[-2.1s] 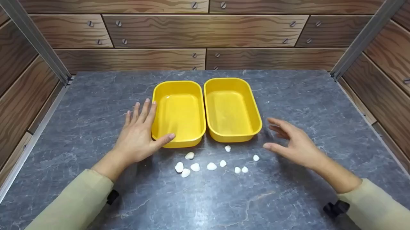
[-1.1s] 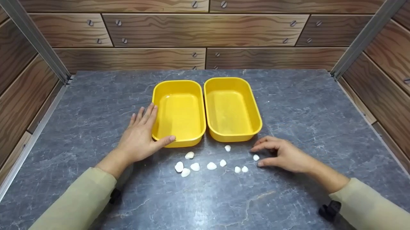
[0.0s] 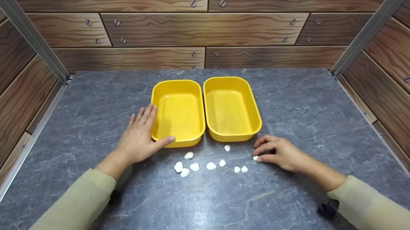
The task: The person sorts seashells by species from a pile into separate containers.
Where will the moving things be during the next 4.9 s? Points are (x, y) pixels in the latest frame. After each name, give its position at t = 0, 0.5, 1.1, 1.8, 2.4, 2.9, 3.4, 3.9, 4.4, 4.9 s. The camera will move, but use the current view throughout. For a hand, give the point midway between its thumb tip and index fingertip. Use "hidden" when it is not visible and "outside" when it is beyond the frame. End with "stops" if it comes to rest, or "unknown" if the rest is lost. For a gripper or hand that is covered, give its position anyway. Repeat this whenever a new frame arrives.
small white seashell: (256, 158) (254, 156) (254, 157) (255, 154) (211, 119) (188, 107) (192, 114) (196, 122) stops
right hand: (258, 159) (257, 159) (258, 159) (259, 156) (216, 123) (194, 109) (187, 109) (197, 109) (228, 118) (254, 145)

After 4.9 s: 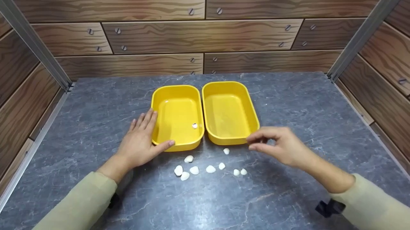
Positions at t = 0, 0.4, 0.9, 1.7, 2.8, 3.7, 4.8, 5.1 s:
small white seashell: (243, 172) (243, 172) (243, 172) (243, 172) (243, 173) (245, 175) (223, 131) (206, 115)
right hand: (252, 147) (252, 165) (247, 172) (247, 173) (247, 173) (249, 176) (229, 135) (213, 119)

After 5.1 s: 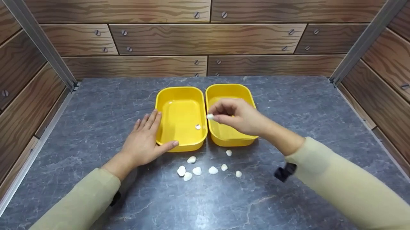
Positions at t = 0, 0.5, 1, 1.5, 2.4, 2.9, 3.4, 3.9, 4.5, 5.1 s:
small white seashell: (210, 116) (192, 107) (183, 110) (175, 130) stops
right hand: (216, 121) (199, 110) (189, 113) (194, 110) (235, 143) (244, 168) (243, 172) (241, 174) stops

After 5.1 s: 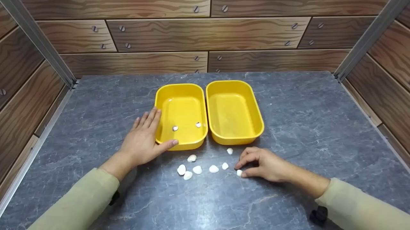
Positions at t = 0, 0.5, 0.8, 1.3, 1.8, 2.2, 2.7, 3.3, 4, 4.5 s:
small white seashell: (240, 172) (239, 173) (240, 172) (239, 172) (240, 172) (233, 164) (207, 129) (186, 110) (180, 110) (164, 120)
right hand: (243, 174) (243, 174) (243, 174) (243, 174) (244, 174) (239, 165) (214, 133) (194, 113) (188, 113) (195, 110)

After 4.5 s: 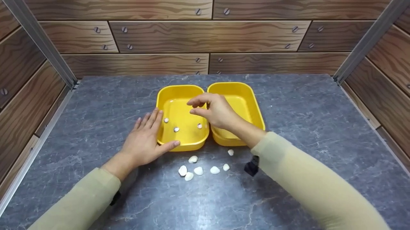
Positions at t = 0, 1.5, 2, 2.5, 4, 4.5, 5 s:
small white seashell: (231, 152) (231, 152) (230, 153) (235, 162) (238, 168) stops
right hand: (196, 112) (239, 161) (237, 160) (239, 164) (242, 171) stops

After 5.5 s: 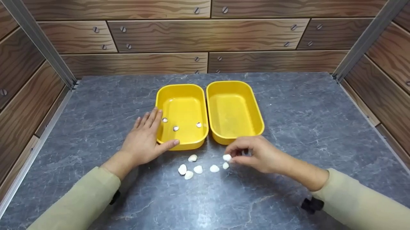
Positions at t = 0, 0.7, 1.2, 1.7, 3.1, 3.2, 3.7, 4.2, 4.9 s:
small white seashell: (227, 158) (204, 127) (189, 112) (182, 108) (169, 114) stops
right hand: (233, 161) (210, 132) (195, 116) (189, 112) (225, 154) (228, 159) (236, 168) (232, 168) (232, 170)

